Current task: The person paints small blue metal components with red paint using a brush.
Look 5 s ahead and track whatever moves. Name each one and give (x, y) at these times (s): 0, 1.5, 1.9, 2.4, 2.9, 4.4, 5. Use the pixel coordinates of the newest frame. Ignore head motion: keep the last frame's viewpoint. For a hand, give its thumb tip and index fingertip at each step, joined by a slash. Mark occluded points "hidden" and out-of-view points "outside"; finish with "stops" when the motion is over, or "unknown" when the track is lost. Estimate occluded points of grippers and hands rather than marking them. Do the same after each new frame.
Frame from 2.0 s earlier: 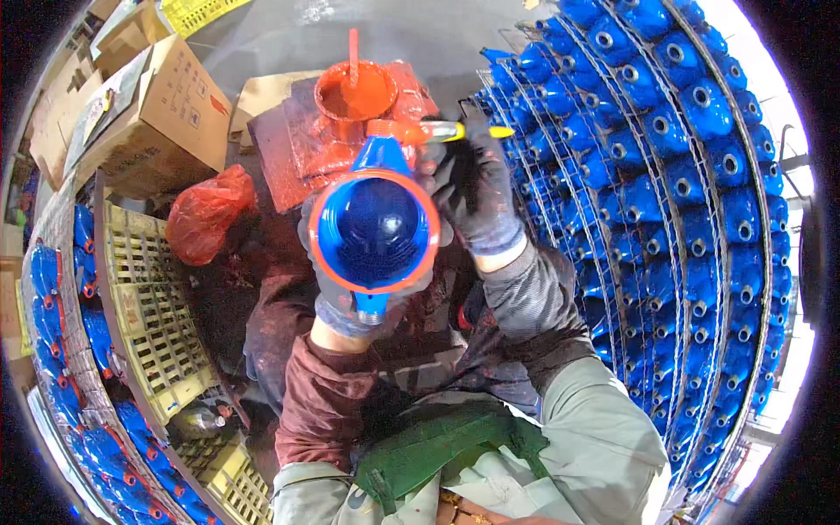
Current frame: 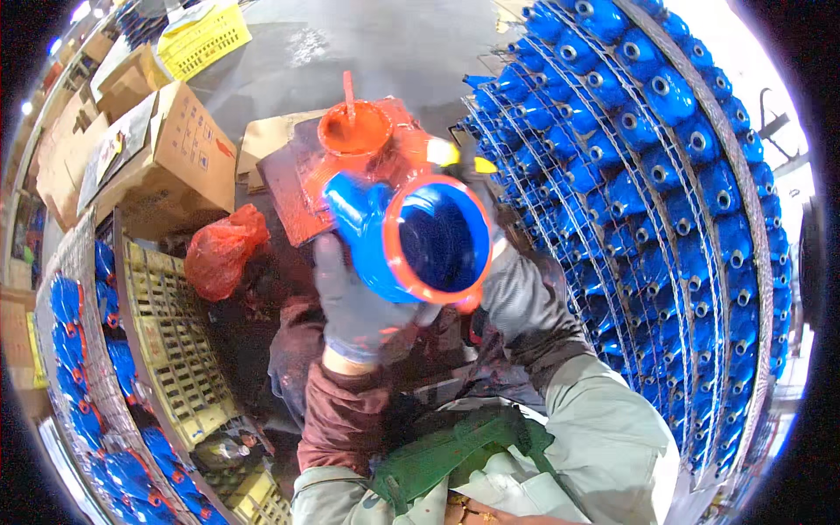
yellow-handled paintbrush: (444, 154) (544, 316) (482, 320) (527, 288) (508, 373) (469, 326) (506, 336)
blue metal valve housing: (409, 240) (407, 308) (386, 268) (369, 275) (383, 340) (106, 423) (110, 438)
left hand: (323, 233)/(401, 203) (425, 333)/(420, 340) (403, 292)/(357, 253) (335, 281)/(338, 241) (342, 358)/(362, 314) (114, 410)/(76, 400) (189, 375)/(241, 284)
right hand: (496, 163)/(470, 169) (553, 320)/(549, 298) (490, 328)/(488, 305) (548, 298)/(531, 280) (516, 376)/(501, 352) (472, 325)/(462, 313) (494, 345)/(486, 307)

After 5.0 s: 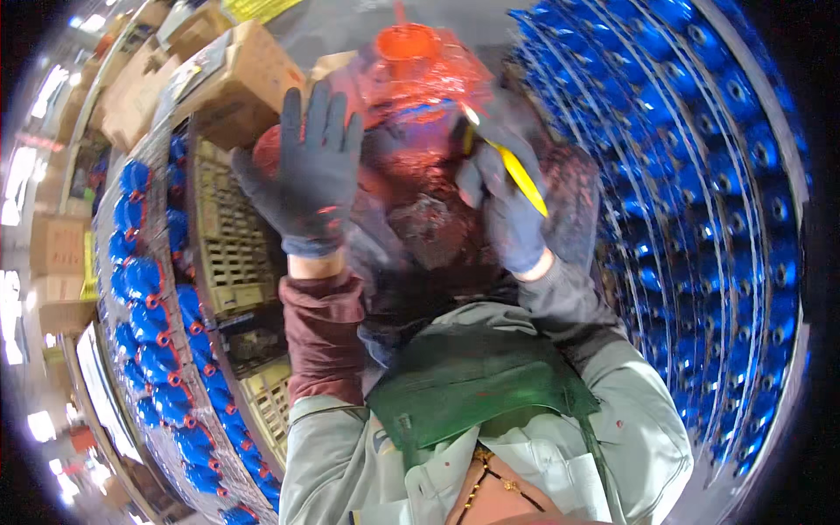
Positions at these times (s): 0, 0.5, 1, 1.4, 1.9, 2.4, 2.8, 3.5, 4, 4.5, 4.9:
yellow-handled paintbrush: (505, 157) (472, 143) (477, 137) (454, 209) (434, 194) (479, 138) hidden hidden hidden hidden outside
left hand: (237, 152)/(294, 93) (381, 185)/(414, 144) (363, 175)/(409, 138) (298, 166)/(326, 124) (362, 148)/(379, 134) (383, 129)/(390, 110) (488, 175)/(495, 168) (479, 170)/(477, 158) (484, 178)/(483, 160) (477, 196)/(481, 179) (411, 78)/outside
right hand: (492, 160)/(485, 128) (439, 159)/(451, 135) (439, 155)/(448, 131) (419, 250)/(426, 222) (434, 232)/(418, 216) (470, 183)/(441, 166) unknown

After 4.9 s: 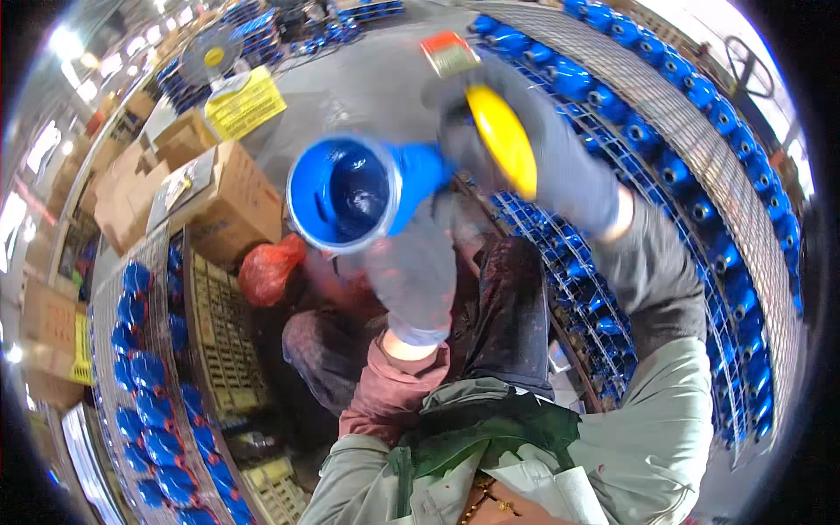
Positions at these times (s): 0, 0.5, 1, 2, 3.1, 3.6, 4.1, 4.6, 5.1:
yellow-handled paintbrush: (483, 112) (433, 175) (387, 162) (430, 163) (424, 175) (431, 170) (433, 162) (428, 158) (426, 178)
blue metal valve housing: (361, 190) (318, 220) (240, 234) (367, 220) (361, 210) (365, 220) (382, 232) (394, 249) (377, 218)
left hand: (365, 232)/(372, 160) (274, 227)/(291, 198) (217, 267)/(227, 228) (390, 249)/(335, 207) (370, 227)/(340, 209) (319, 223)/(377, 206) (342, 223)/(419, 223) (361, 229)/(419, 240) (335, 224)/(376, 204)
right hand: (455, 147)/(444, 95) (429, 168)/(422, 162) (382, 158)/(388, 158) (451, 150)/(431, 156) (430, 167)/(428, 168) (437, 161)/(430, 156) (444, 149)/(424, 151) (444, 148)/(424, 152) (424, 174)/(419, 164)

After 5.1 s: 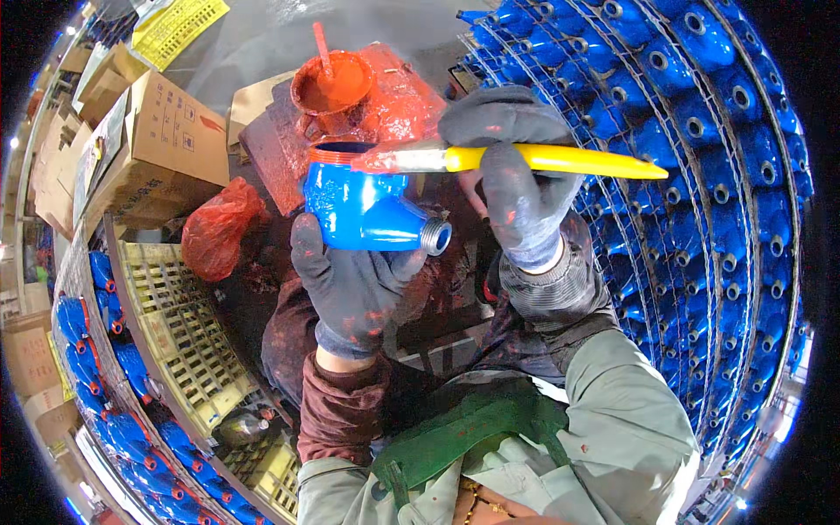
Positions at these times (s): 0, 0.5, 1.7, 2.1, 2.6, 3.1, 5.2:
yellow-handled paintbrush: (492, 159) (486, 109) (444, 107) (450, 93) (455, 114) (466, 112) (568, 289)
blue metal valve housing: (365, 203) (326, 206) (380, 221) (389, 207) (392, 205) (393, 239) (362, 453)
left hand: (287, 227)/(360, 169) (260, 227)/(362, 173) (306, 209)/(356, 174) (301, 215)/(379, 175) (423, 221)/(373, 176) (343, 208)/(369, 187) (396, 497)/(324, 415)
right hand: (489, 148)/(475, 120) (509, 98)/(476, 98) (467, 90)/(436, 96) (468, 85)/(426, 90) (424, 122)/(421, 116) (468, 95)/(455, 99) (544, 292)/(570, 277)

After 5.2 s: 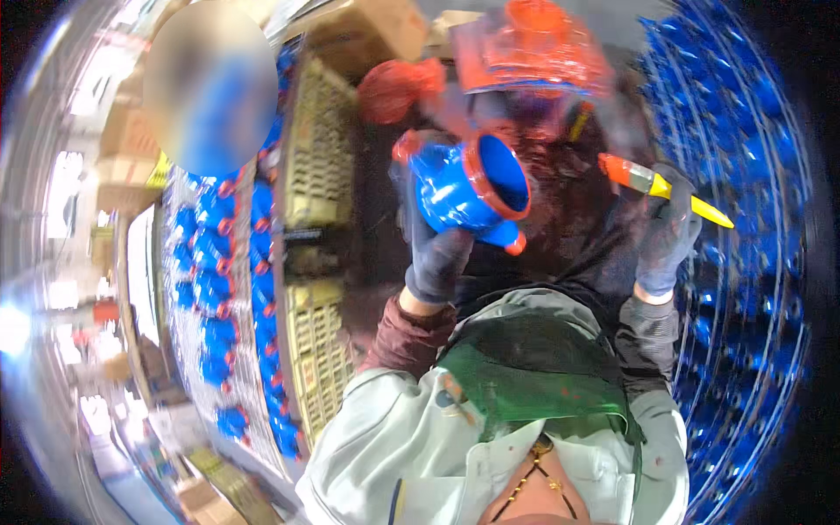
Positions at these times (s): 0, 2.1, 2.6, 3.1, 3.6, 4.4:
yellow-handled paintbrush: (663, 188) hidden hidden hidden hidden (560, 19)
left hand: (471, 232)/(448, 160) (567, 177)/(576, 165) (541, 192)/(541, 186) (559, 208)/(563, 196) (737, 189)/(743, 96) (346, 51)/(364, 23)

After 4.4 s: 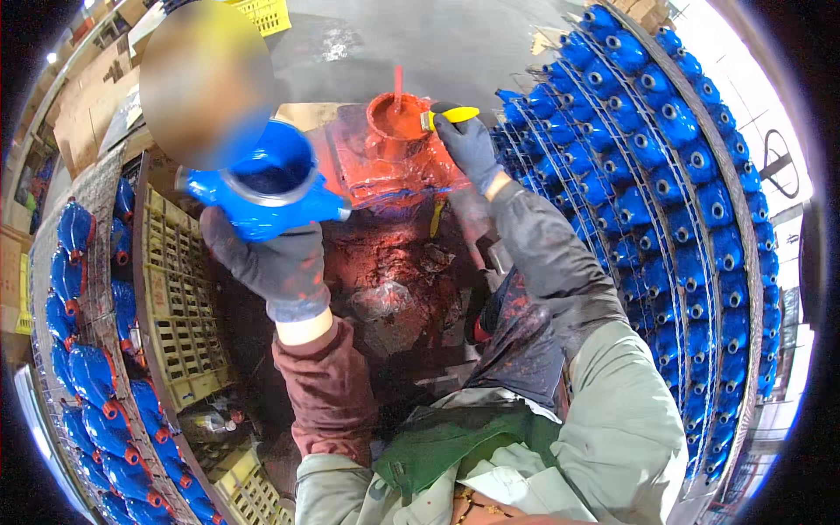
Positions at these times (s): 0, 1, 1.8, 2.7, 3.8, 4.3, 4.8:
yellow-handled paintbrush: (437, 119) (509, 121) (580, 178) (546, 157) (528, 139) (529, 151) (484, 146)
blue metal valve housing: (266, 186) (411, 180) (463, 196) (433, 203) (456, 200) (457, 202) (432, 202)
left hand: (208, 224)/(226, 171) (435, 225)/(340, 170) (481, 242)/(429, 168) (376, 189)/(462, 182) (462, 200)/(430, 177) (476, 227)/(433, 171) (390, 180)/(457, 176)
right hand: (440, 121)/(439, 117) (533, 119)/(509, 112) (610, 183)/(587, 169) (575, 148)/(545, 146) (527, 137)/(527, 125) (503, 147)/(502, 144) (510, 141)/(484, 138)

